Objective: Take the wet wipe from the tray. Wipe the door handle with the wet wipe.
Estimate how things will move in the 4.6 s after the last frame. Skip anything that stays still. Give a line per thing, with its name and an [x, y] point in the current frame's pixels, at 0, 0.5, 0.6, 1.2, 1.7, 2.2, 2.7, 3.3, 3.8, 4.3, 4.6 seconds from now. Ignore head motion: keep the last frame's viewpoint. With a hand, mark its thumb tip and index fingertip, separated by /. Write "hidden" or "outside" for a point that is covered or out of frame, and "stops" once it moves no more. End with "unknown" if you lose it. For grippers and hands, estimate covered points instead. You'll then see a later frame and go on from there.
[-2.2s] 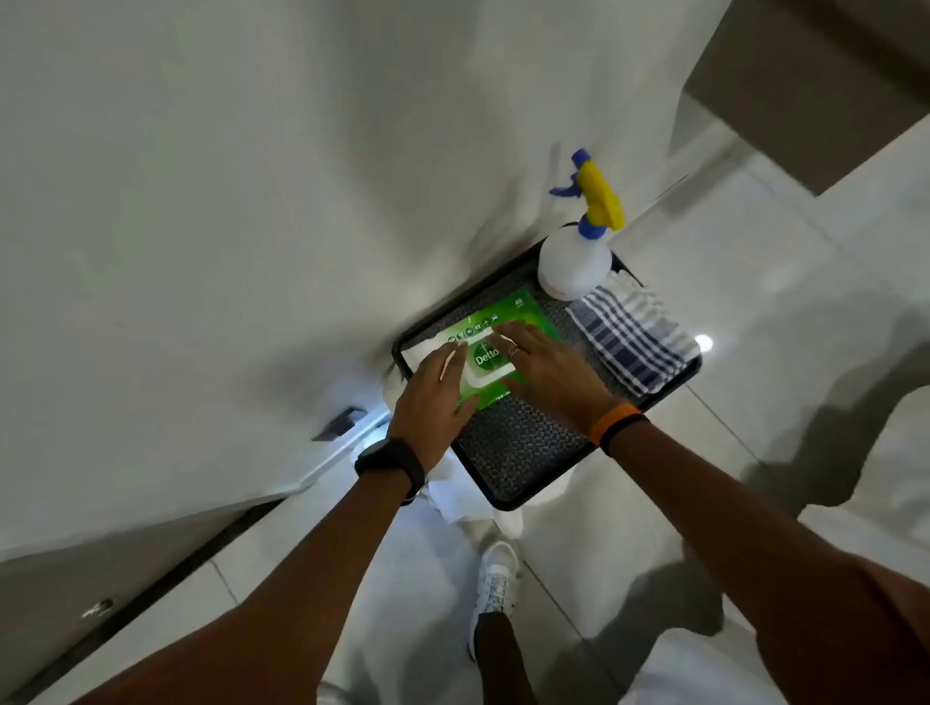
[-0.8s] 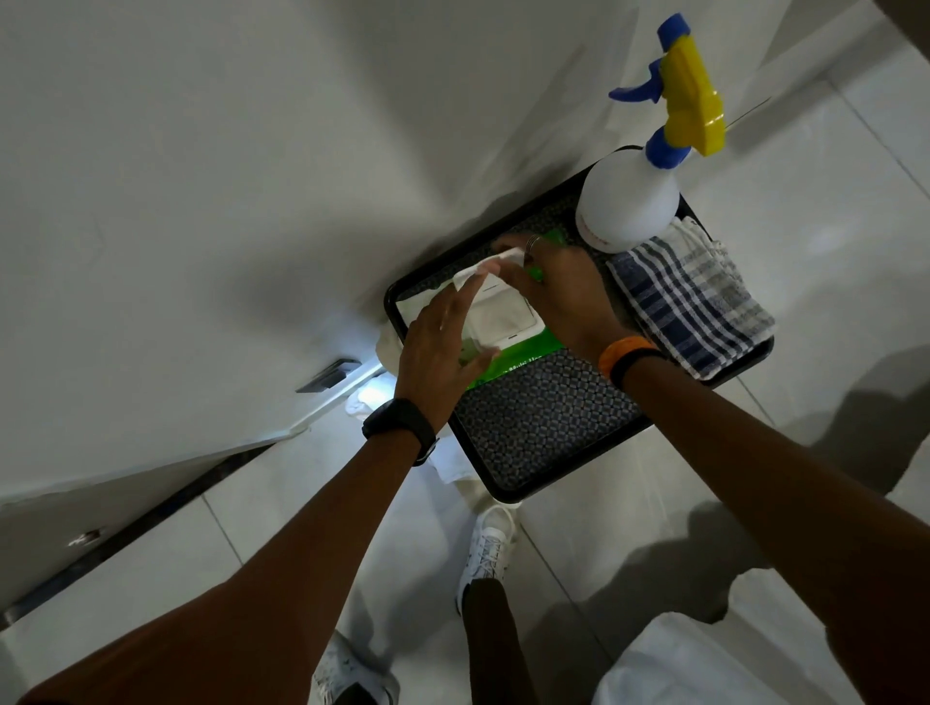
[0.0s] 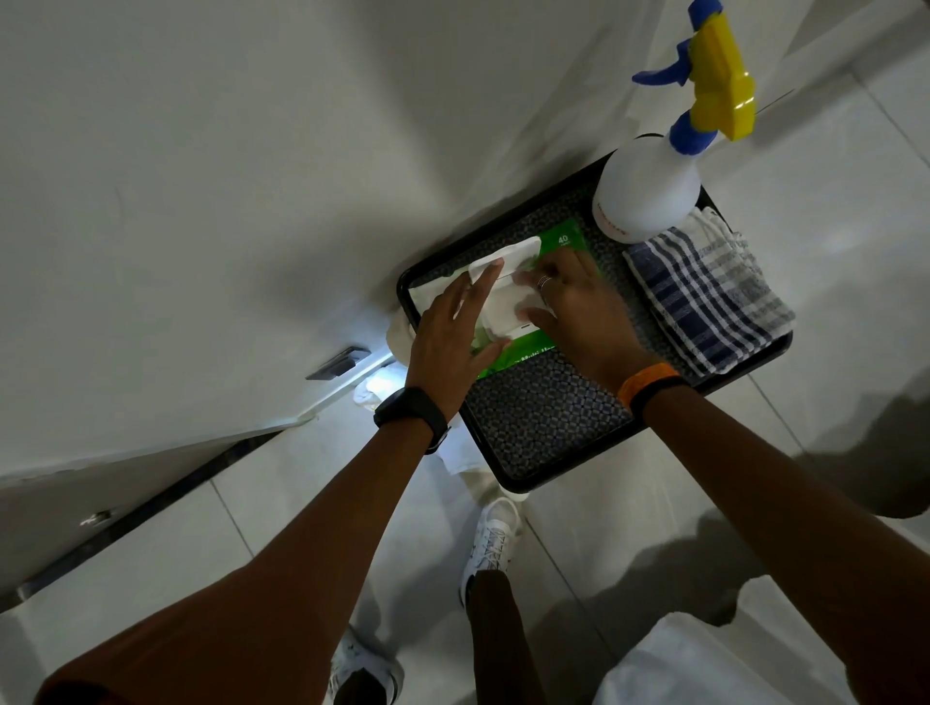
white wet wipe: [504, 305] [507, 308] [511, 313] [318, 439] hidden hidden hidden hidden hidden hidden hidden
green wet wipe pack with flip lid: [504, 301] [505, 301] [506, 299] [534, 286] stops
left hand: [511, 340]/[487, 268] [498, 319]/[491, 291] [497, 323]/[493, 306] [278, 459]/[281, 465] unknown
right hand: [527, 310]/[530, 278] [528, 312]/[527, 300] [529, 314]/[526, 302] [349, 426]/[355, 380] unknown

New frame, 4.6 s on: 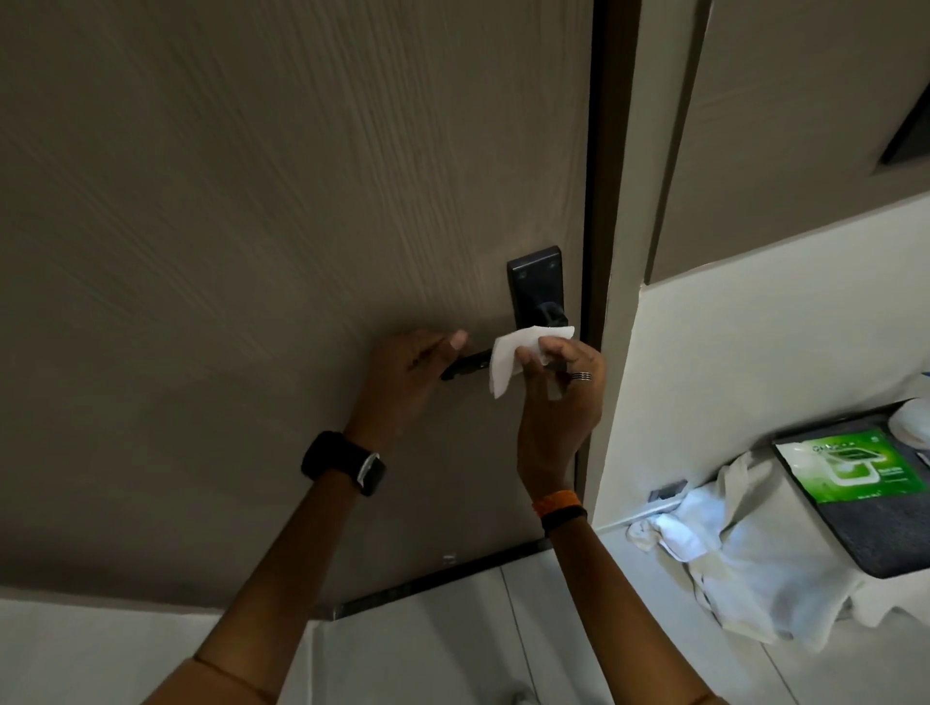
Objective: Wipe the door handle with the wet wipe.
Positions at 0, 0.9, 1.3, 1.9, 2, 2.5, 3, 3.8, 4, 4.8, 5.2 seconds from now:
white wet wipe: [520, 353] [531, 342] [496, 362] [492, 366] [464, 372] [448, 380] [446, 384] [497, 356] [493, 361] [506, 372] [633, 421]
left hand: [455, 338]/[466, 344] [468, 270]/[505, 216] [471, 273]/[511, 221] [471, 272]/[509, 217] [473, 273]/[511, 218] [470, 274]/[508, 219] [471, 273]/[508, 220] [473, 271]/[510, 218] [469, 276]/[498, 219] [482, 376]/[468, 359] [608, 418]/[594, 401]
right hand: [530, 353]/[552, 344] [495, 362]/[546, 333] [435, 396]/[510, 353] [421, 403]/[500, 355] [401, 411]/[478, 359] [410, 419]/[471, 364] [406, 425]/[456, 370] [468, 392]/[512, 340] [484, 387]/[511, 339] [510, 374]/[542, 351] [642, 415]/[648, 407]

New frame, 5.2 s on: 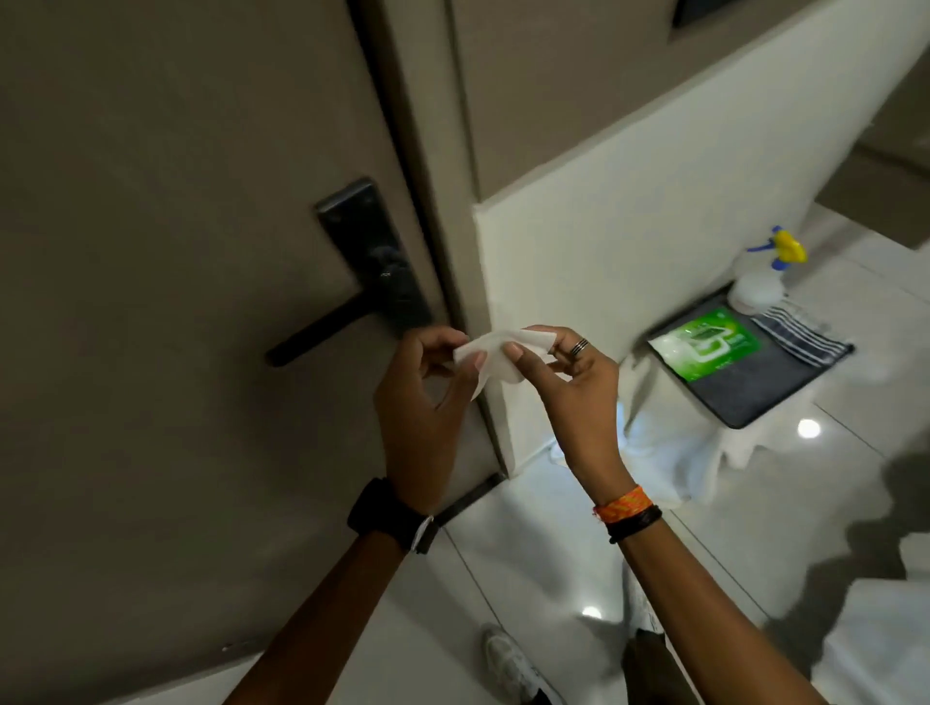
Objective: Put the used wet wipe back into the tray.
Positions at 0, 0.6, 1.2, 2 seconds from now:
white wet wipe: [503, 353] [745, 358] [750, 389] hidden
left hand: [477, 358]/[458, 343] [741, 366]/[740, 359] [727, 386]/[734, 377] [733, 347]/[719, 323]
right hand: [512, 345]/[516, 335] [752, 354]/[739, 378] [759, 384]/[757, 384] [741, 346]/[753, 319]

